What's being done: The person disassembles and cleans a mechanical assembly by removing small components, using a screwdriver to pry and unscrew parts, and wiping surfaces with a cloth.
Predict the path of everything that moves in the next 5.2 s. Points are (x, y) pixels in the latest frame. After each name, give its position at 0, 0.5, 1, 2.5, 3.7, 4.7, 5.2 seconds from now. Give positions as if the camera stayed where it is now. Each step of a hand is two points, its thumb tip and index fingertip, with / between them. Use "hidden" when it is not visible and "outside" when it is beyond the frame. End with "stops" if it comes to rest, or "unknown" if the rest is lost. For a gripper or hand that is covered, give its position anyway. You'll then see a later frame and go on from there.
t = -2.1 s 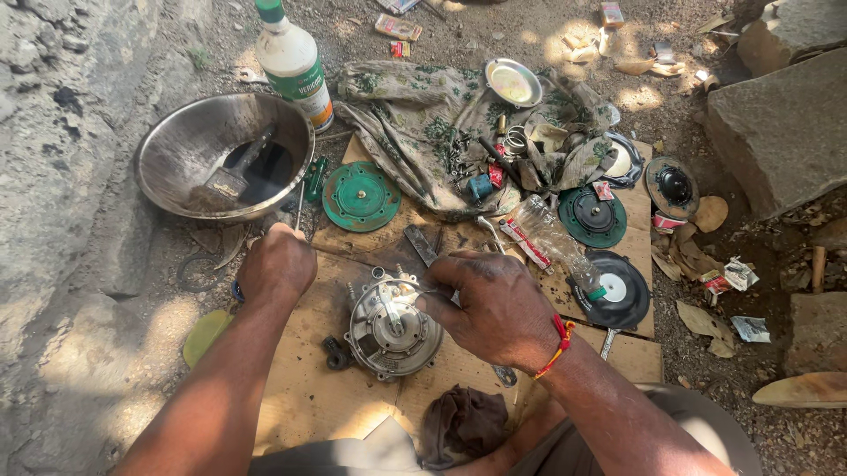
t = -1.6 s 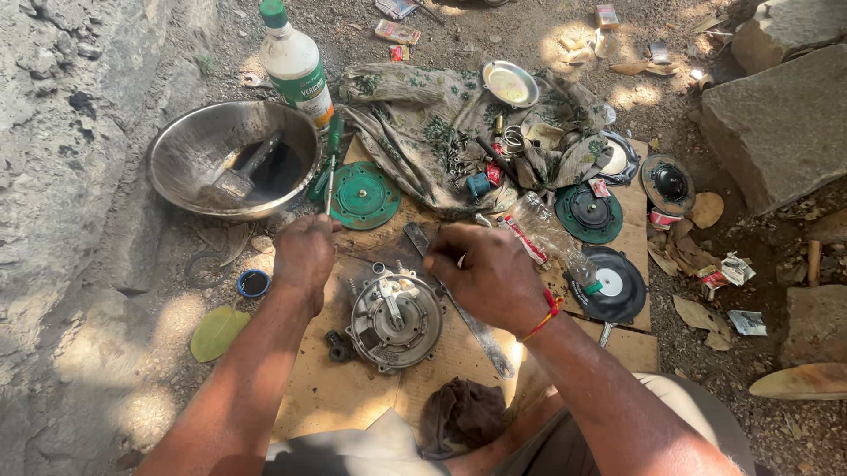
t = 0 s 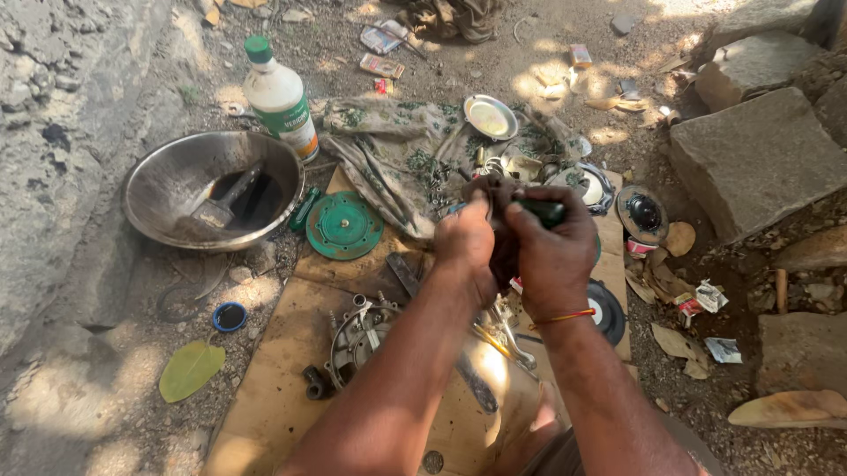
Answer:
green-handled screwdriver: (519, 209) (472, 212) (585, 169) (358, 267) (322, 271) (308, 276) (305, 262)
dark brown rag: (496, 218) (448, 191) (348, 132) hidden hidden hidden hidden
left hand: (476, 192)/(504, 192) (413, 172)/(427, 170) (314, 103)/(346, 109) (359, 305)/(365, 273) (348, 304)/(352, 289) (348, 308)/(343, 295) (343, 286)/(329, 253)
right hand: (512, 205)/(528, 192) (467, 227)/(476, 197) (676, 162)/(661, 172) (355, 259)/(377, 194) (316, 261)/(329, 207) (299, 276)/(293, 213) (278, 252)/(283, 204)

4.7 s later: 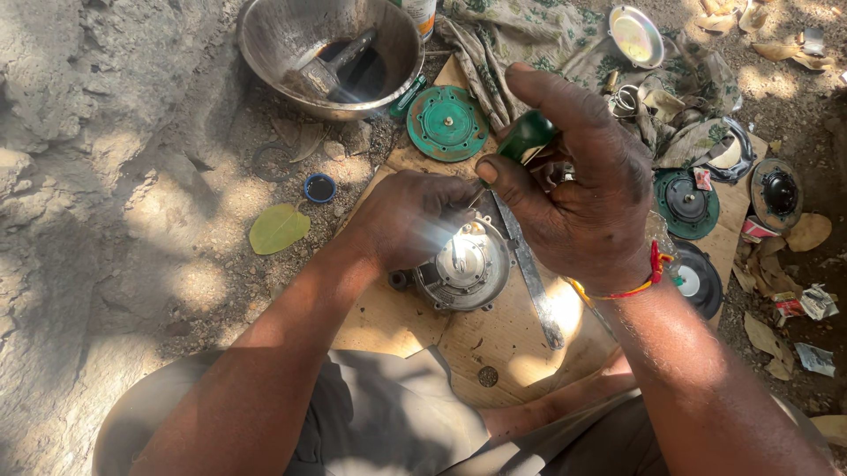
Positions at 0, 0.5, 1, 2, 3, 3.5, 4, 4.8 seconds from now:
green-handled screwdriver: (500, 161) (498, 145) (490, 122) (492, 138) (502, 137) (497, 144) (489, 139) (482, 149)
left hand: (473, 217)/(466, 203) (507, 188)/(494, 148) (493, 160)/(496, 136) (499, 175)/(500, 131) (504, 178)/(498, 139) (501, 187)/(504, 139) (492, 179)/(500, 151) (499, 183)/(500, 156)
right hand: (481, 160)/(520, 79) (467, 127)/(502, 67) (469, 127)/(512, 61) (462, 129)/(494, 79) (473, 135)/(499, 70) (473, 130)/(492, 81) (467, 129)/(497, 91) (453, 135)/(479, 90)

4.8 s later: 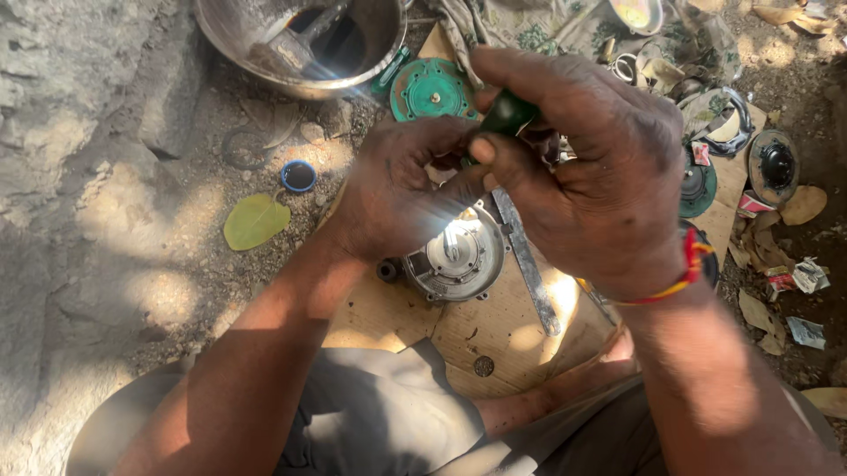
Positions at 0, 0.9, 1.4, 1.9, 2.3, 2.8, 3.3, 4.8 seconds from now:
green-handled screwdriver: (484, 140) (477, 138) (507, 131) (493, 137) (499, 142) (499, 139) (508, 130) (495, 121)
left hand: (500, 177)/(499, 143) (495, 181)/(490, 143) (495, 180)/(491, 145) (488, 187)/(484, 175) (496, 184)/(494, 172) (497, 183)/(498, 161) (504, 191)/(486, 167) (519, 159)/(514, 123)
right hand: (449, 123)/(482, 67) (468, 135)/(482, 72) (454, 115)/(482, 59) (491, 125)/(523, 44) (494, 121)/(518, 55) (505, 113)/(525, 49) (488, 123)/(514, 63) (496, 126)/(509, 39)

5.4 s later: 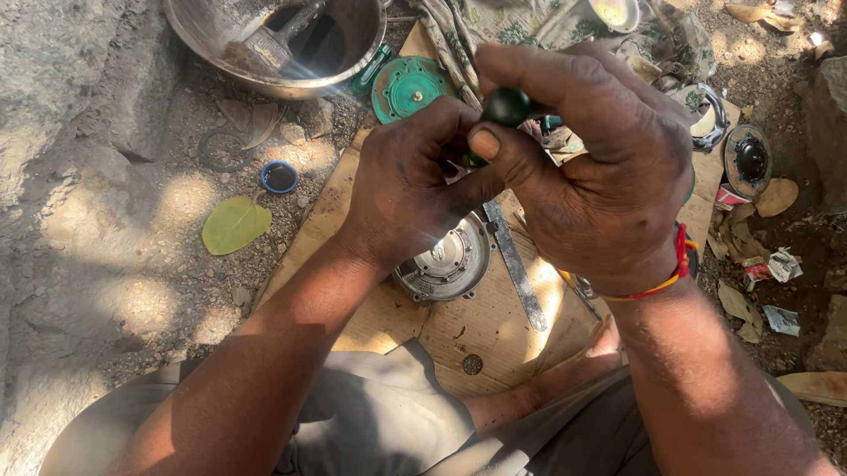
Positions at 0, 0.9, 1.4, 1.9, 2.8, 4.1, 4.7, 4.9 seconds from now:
green-handled screwdriver: (484, 135) (487, 137) (521, 112) (514, 130) (534, 141) (515, 113) (505, 114) (518, 118)
left hand: (517, 169)/(492, 138) (519, 154)/(472, 142) (519, 164)/(507, 131) (504, 171)/(500, 145) (529, 179)/(513, 132) (509, 162)/(509, 116) (499, 163)/(502, 121) (508, 165)/(500, 114)
right hand: (472, 128)/(497, 70) (509, 117)/(499, 81) (503, 107)/(529, 50) (484, 117)/(516, 46) (477, 131)/(520, 56) (490, 113)/(523, 60) (480, 107)/(520, 50) (488, 104)/(522, 41)

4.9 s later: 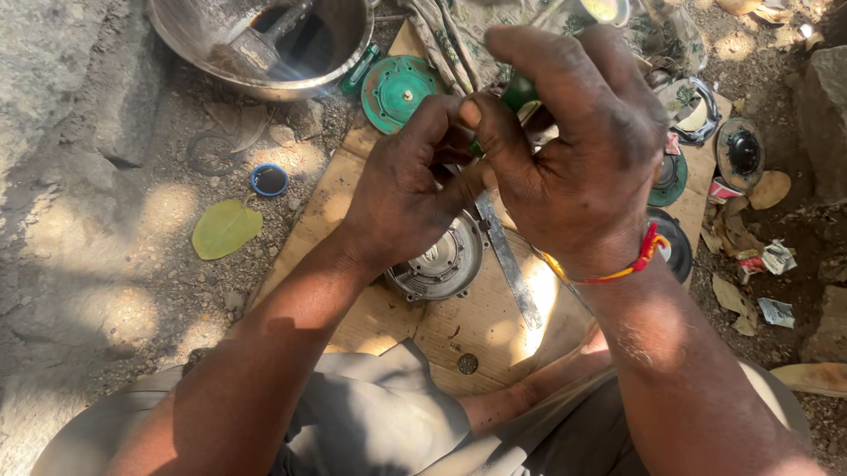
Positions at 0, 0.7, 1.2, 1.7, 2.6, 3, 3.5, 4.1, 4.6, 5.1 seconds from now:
green-handled screwdriver: (500, 114) (461, 144) (469, 128) outside (478, 78) (430, 74) (471, 84) (372, 7) (424, 82) (326, 74)
left hand: (493, 161)/(485, 110) (478, 156)/(483, 111) (473, 171)/(451, 127) (415, 156)/(409, 143) (442, 170)/(441, 150) (447, 189)/(434, 137) (453, 256)/(434, 140) (449, 250)/(416, 142) (418, 229)/(411, 142) (422, 228)/(413, 139)
right hand: (470, 100)/(501, 35) (481, 107)/(497, 47) (486, 104)/(505, 40) (487, 84)/outside (487, 62)/outside (471, 64)/outside (492, 8)/(512, 38) outside/(470, 31) outside (408, 5)/outside

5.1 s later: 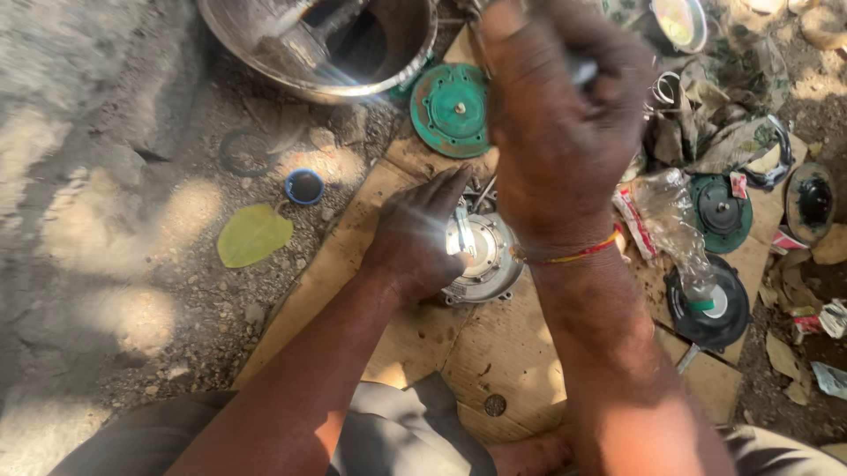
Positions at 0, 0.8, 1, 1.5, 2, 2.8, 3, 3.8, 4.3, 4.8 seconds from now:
green-handled screwdriver: (500, 172) (534, 158) (513, 170) (453, 166) (403, 130) (525, 287) (465, 365) stops
left hand: (455, 254)/(455, 163) (457, 242)/(452, 182) (457, 240)/(454, 183) (455, 235)/(455, 177) (454, 235)/(457, 178) (435, 221)/(446, 190) (436, 215)/(441, 179) stops
right hand: (512, 54)/(518, 42) outside/(608, 86) (593, 19)/(555, 112) outside/(544, 43) (490, 8)/(502, 66) (481, 267)/(499, 283) (448, 284)/(459, 282) (495, 240)/(506, 211) (465, 267)/(467, 237) (494, 264)/(478, 228)

